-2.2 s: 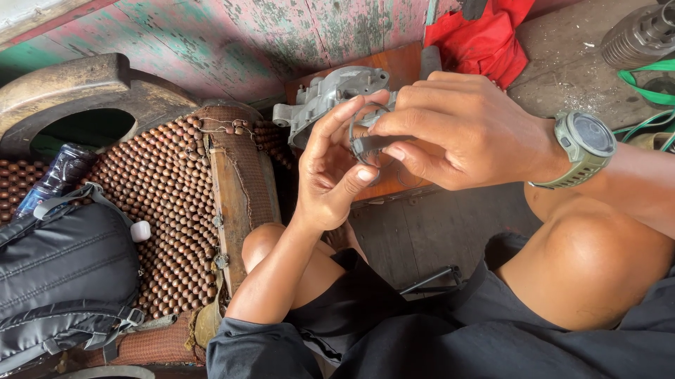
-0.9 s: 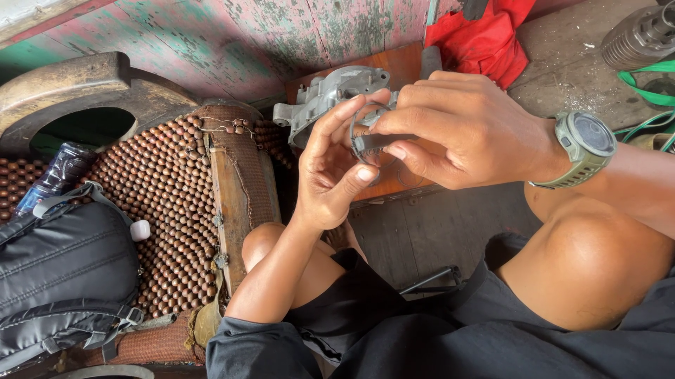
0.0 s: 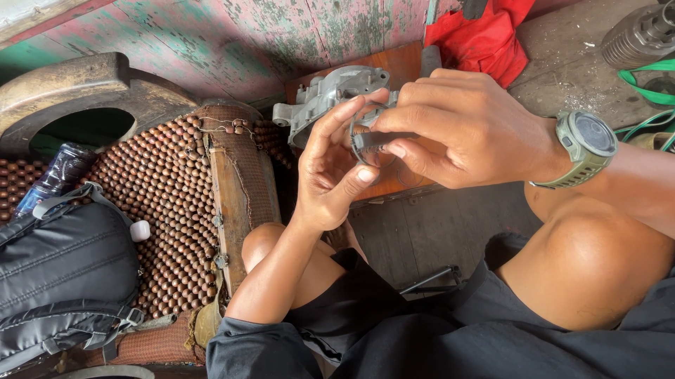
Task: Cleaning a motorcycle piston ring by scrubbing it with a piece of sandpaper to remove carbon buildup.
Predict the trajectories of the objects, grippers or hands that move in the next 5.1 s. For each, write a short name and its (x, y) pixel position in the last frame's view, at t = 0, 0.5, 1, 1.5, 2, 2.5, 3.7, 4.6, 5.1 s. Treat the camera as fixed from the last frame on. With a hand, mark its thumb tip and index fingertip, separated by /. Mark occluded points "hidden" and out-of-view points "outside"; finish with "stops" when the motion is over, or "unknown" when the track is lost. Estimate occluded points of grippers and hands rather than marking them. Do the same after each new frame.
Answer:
left hand: (374, 167)/(361, 101) (372, 167)/(359, 101) (366, 167)/(356, 98) (362, 167)/(357, 99) (365, 168)/(357, 98) (371, 165)/(358, 100) (361, 167)/(356, 98) stops

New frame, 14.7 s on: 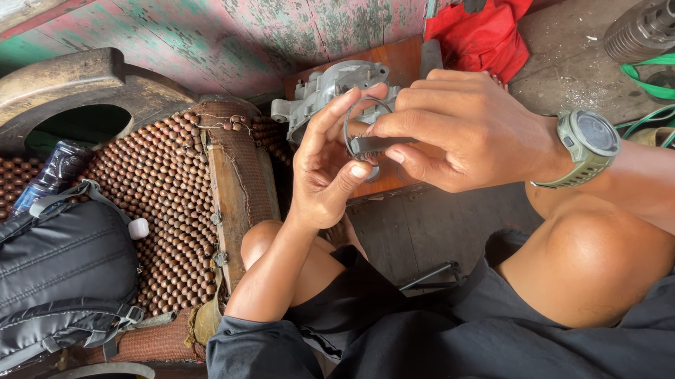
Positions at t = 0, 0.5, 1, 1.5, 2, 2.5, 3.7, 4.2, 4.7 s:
left hand: (365, 165)/(354, 94) (361, 165)/(356, 92) (361, 166)/(356, 94) (367, 165)/(359, 95) (370, 168)/(358, 98) (366, 167)/(355, 97) (358, 164)/(356, 90) (349, 159)/(351, 87) (364, 166)/(361, 93)

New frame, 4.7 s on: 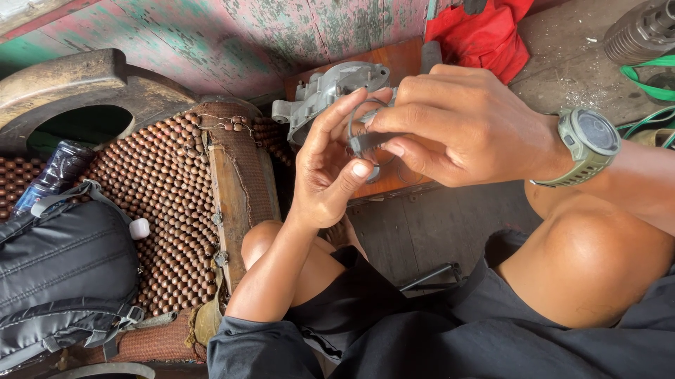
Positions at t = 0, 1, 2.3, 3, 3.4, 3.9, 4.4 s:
flat dark abrasive stick: (376, 138) (377, 136) (377, 141) (378, 128) (375, 124) (370, 144) (372, 133)
right hand: (392, 141)/(376, 122) (393, 140)/(376, 119) (391, 143)/(375, 126) (392, 129)/(372, 105) (390, 122)/(379, 104) (386, 143)/(374, 127) (388, 128)/(375, 114)

